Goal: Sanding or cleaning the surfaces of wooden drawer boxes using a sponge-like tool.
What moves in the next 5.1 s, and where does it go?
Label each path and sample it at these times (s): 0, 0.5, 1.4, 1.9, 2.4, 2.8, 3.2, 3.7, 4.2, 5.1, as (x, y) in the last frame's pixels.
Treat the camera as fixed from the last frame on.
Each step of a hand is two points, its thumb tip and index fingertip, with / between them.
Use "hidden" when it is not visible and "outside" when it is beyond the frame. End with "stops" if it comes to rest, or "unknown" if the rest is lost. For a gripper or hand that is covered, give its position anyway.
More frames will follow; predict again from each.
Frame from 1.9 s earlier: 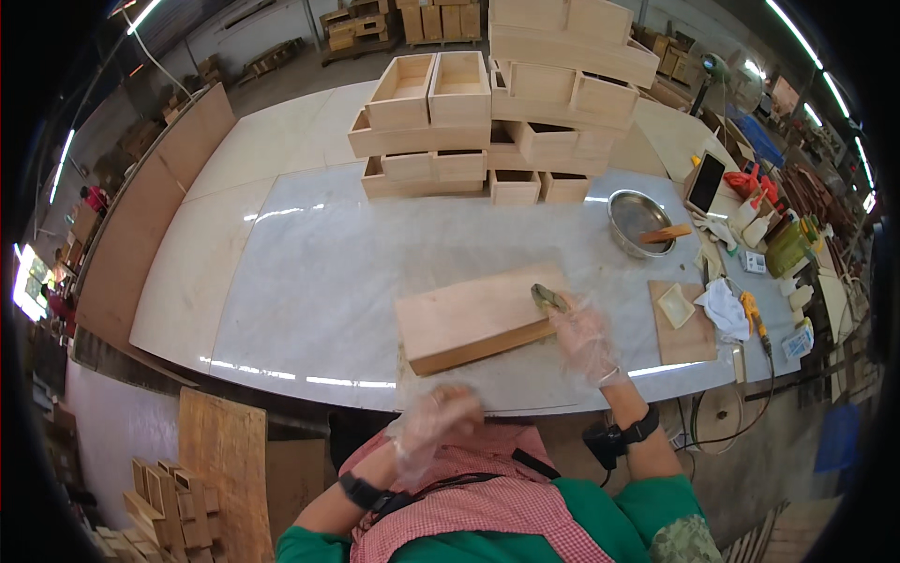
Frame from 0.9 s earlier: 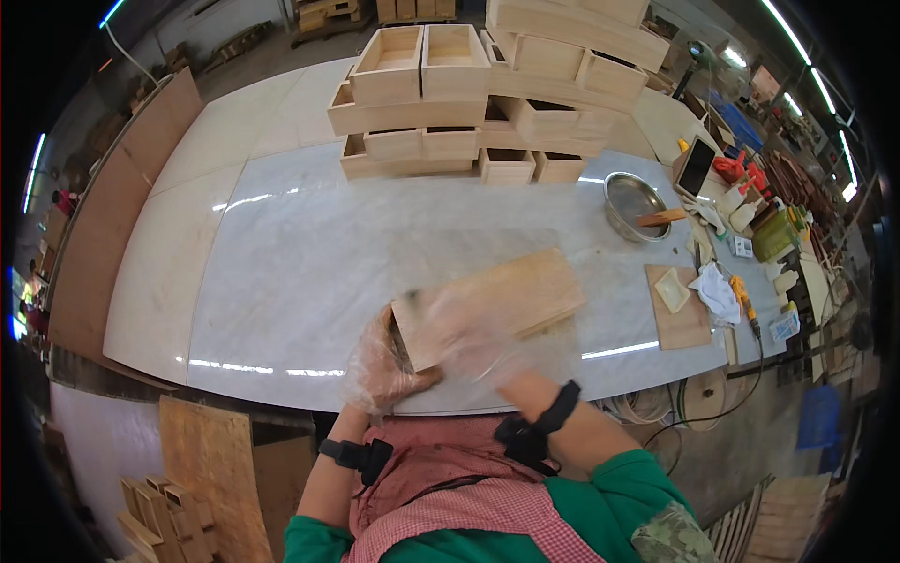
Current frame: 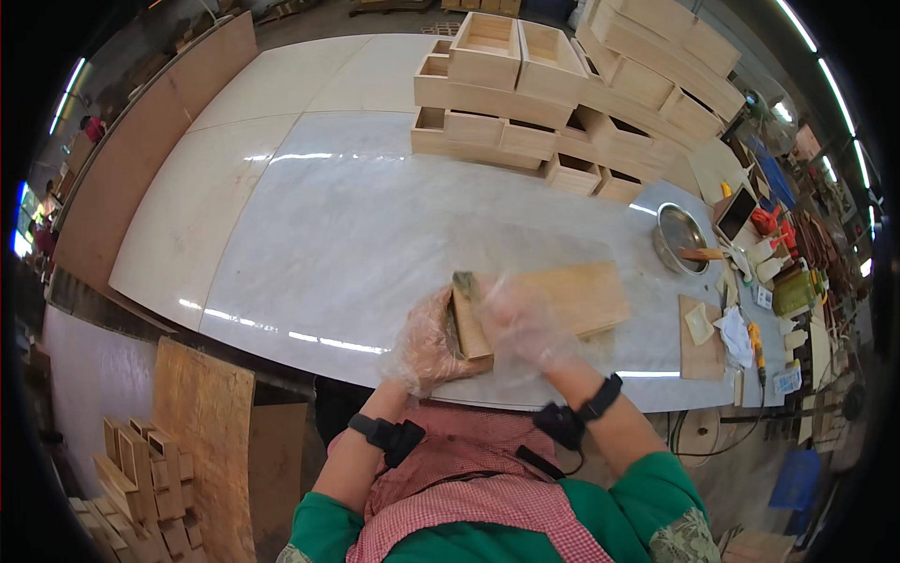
folded green wiping cloth: (467, 286) (439, 282) (598, 301) (613, 308) (606, 361) (637, 272) (623, 273) (603, 273) hidden hidden
wooden drawer box: (541, 310) (539, 311) (540, 309) (538, 308) (547, 311) (545, 304) (531, 313) (452, 390) (103, 422) (104, 465)
left hand: (488, 358)/(462, 290) (482, 355)/(466, 302) (486, 362)/(461, 294) (478, 363)/(448, 293) (485, 366)/(457, 298) (480, 357)/(453, 285) (473, 290)/(461, 275) (442, 352)/(441, 288) (157, 435)/(151, 412) (134, 470)/(129, 451)
right hand: (482, 324)/(483, 314) (467, 321)/(461, 308) (601, 322)/(602, 307) (613, 324)/(615, 301) (617, 372)/(619, 348) (632, 305)/(634, 281) (621, 304)/(627, 282) (519, 337)/(515, 310) (428, 347)/(423, 324) (416, 338)/(399, 323)

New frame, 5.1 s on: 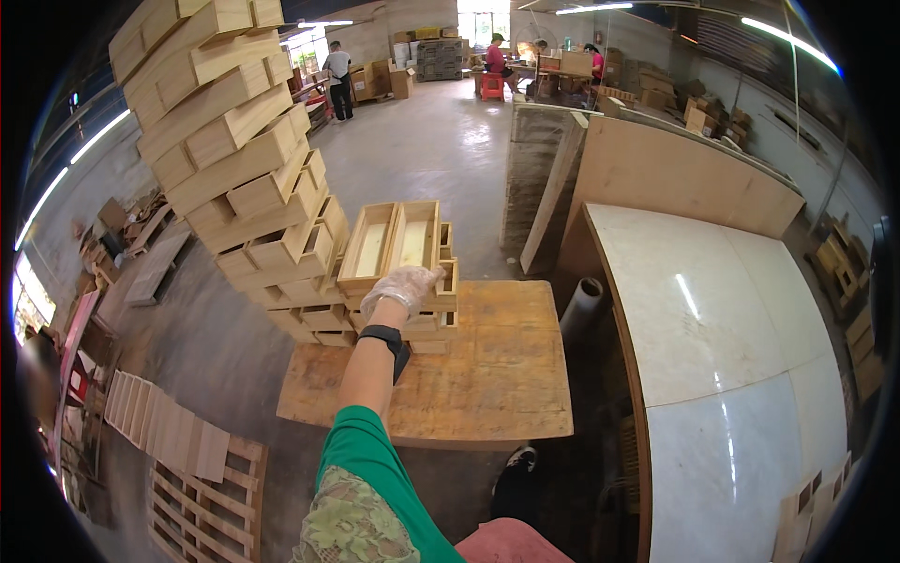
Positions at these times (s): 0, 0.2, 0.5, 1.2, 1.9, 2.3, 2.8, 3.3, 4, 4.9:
left hand: (418, 288)/(435, 276) (417, 281)/(427, 265) (513, 345)/(520, 332) unknown

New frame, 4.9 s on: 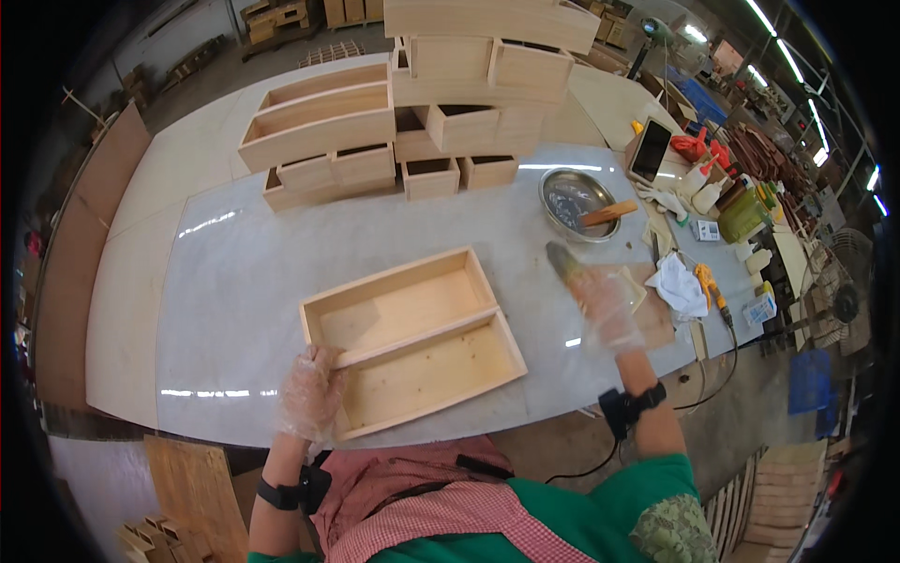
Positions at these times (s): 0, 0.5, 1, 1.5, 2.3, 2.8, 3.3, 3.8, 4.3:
folded green wiping cloth: (564, 263) (509, 328) (472, 251) (393, 271) (314, 316) (326, 362) (449, 316) (521, 281) (428, 327)
wooden drawer box: (399, 305) (396, 310) (393, 311) (374, 317) (387, 305) stops
wooden drawer box: (426, 374) (423, 381) (423, 379) (416, 385) (414, 379) (429, 380) (420, 377) (426, 375) (408, 385)
left hand: (337, 376)/(334, 355) (335, 375)/(336, 358) (337, 376)/(340, 360) (350, 374)/(343, 352) (353, 381)/(325, 348) (351, 374)/(321, 348) (346, 377)/(312, 348) (341, 380)/(311, 343) (338, 387)/(323, 347)
right hand: (571, 286)/(569, 269) (533, 347)/(529, 329) (488, 259)/(488, 243) (406, 271)/(411, 271) (336, 331)/(323, 321) (352, 373)/(352, 364) (469, 331)/(440, 310) (531, 294)/(511, 278) (457, 341)/(453, 329)

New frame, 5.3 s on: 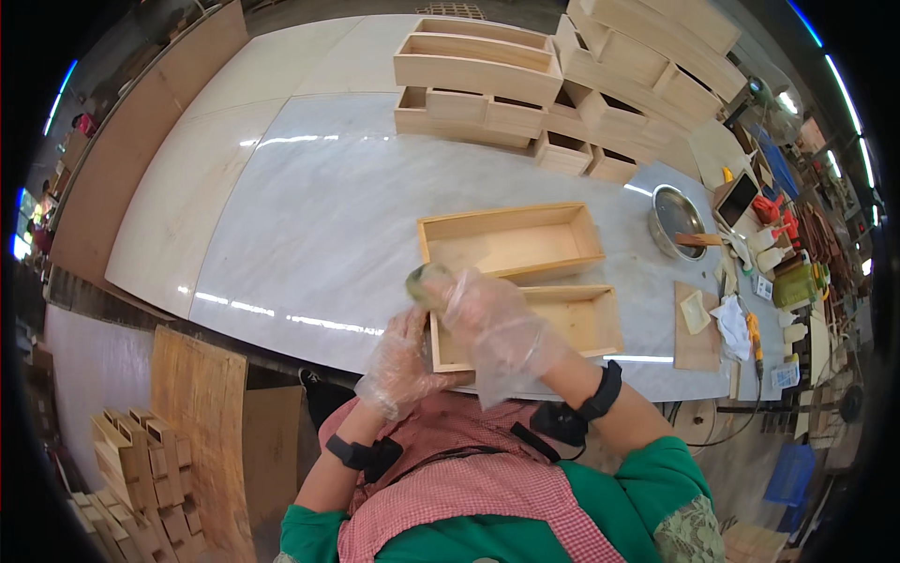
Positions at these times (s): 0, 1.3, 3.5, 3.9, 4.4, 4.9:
folded green wiping cloth: (429, 284) (515, 353) (678, 298) (670, 325) (601, 304) (580, 297)
wooden drawer box: (526, 327) (591, 312) (537, 329) (532, 337) (526, 329) (527, 328)
left hand: (465, 376)/(436, 305) (493, 370)/(513, 316) (470, 382)/(457, 366) (458, 340)/(446, 360) (476, 393)/(452, 339) (478, 387)/(457, 338)
right hand: (440, 322)/(434, 306) (528, 373)/(521, 367) (687, 323)/(689, 301) (668, 346)/(679, 332) (596, 320)/(604, 300) (577, 308)/(582, 293)

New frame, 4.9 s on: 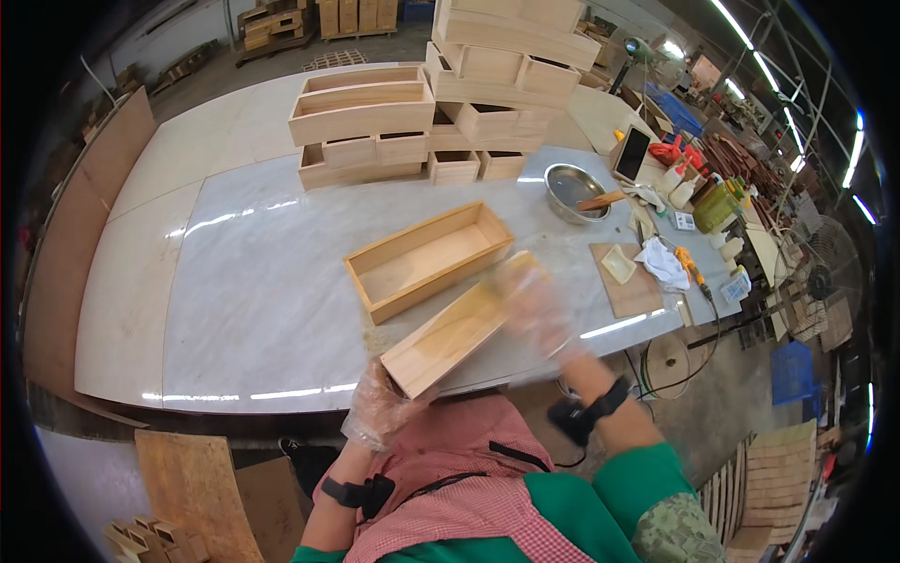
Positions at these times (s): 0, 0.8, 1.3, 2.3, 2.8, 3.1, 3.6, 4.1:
folded green wiping cloth: (499, 286) (481, 311) (434, 362) (435, 326) (529, 275) (399, 383) (524, 247) (459, 285)
wooden drawer box: (458, 327) (459, 326) (459, 323) (469, 323) (462, 324) (463, 318) (458, 324) (407, 327)
left hand: (433, 391)/(401, 354) (427, 390)/(397, 358) (430, 387)/(399, 354) (432, 382)/(400, 347) (434, 388)/(403, 349) (424, 390)/(401, 354) (427, 388)/(397, 350) (424, 383)/(365, 283)
right hand: (500, 296)/(500, 282) (495, 317)/(488, 295) (464, 361)/(458, 334) (444, 347)/(429, 332) (537, 304)/(526, 278) (423, 385)/(419, 374) (530, 260)/(525, 245) (504, 311)/(465, 259)

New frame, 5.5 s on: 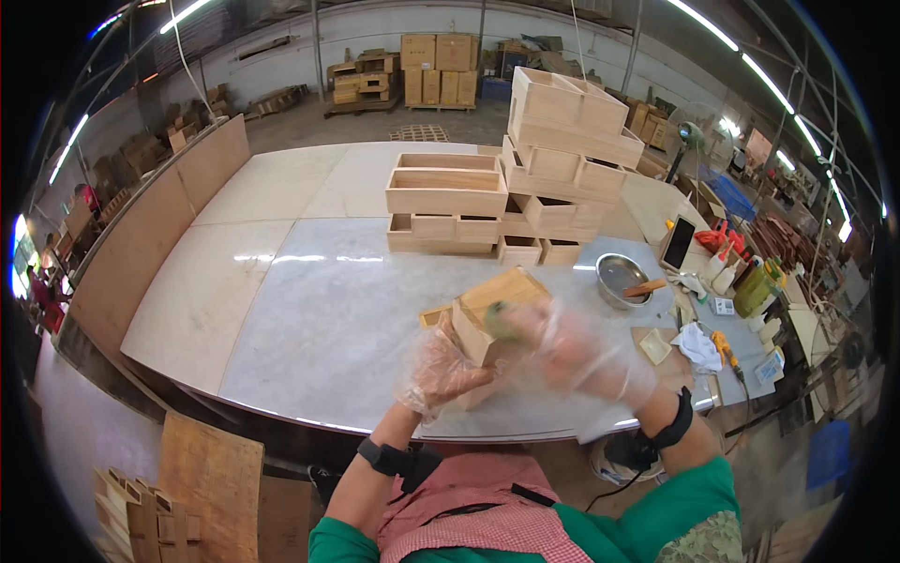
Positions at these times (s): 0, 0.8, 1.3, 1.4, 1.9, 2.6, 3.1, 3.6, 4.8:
folded green wiping cloth: (506, 322) (537, 264) (466, 323) (448, 325) (491, 330) (626, 291) (624, 300) (621, 310) (529, 356)
wooden drawer box: (495, 324) (494, 323) (496, 324) (494, 323) (489, 327) (500, 379) (496, 378) (470, 396) (492, 385)
left hand: (493, 373)/(471, 310) (502, 375)/(471, 302) (504, 376)/(483, 315) (501, 378)/(488, 322) (490, 375)/(467, 304) (528, 401)/(503, 364) (477, 418)/(451, 351) (433, 437)/(410, 403) (453, 433)/(434, 394)
right hand: (523, 345)/(506, 325) (556, 294)/(555, 277) (496, 357)/(484, 340) (483, 357)/(472, 342) (523, 350)/(510, 327) (633, 302)/(632, 299) (622, 298)/(622, 300) (625, 313)/(620, 306) (516, 367)/(517, 361)

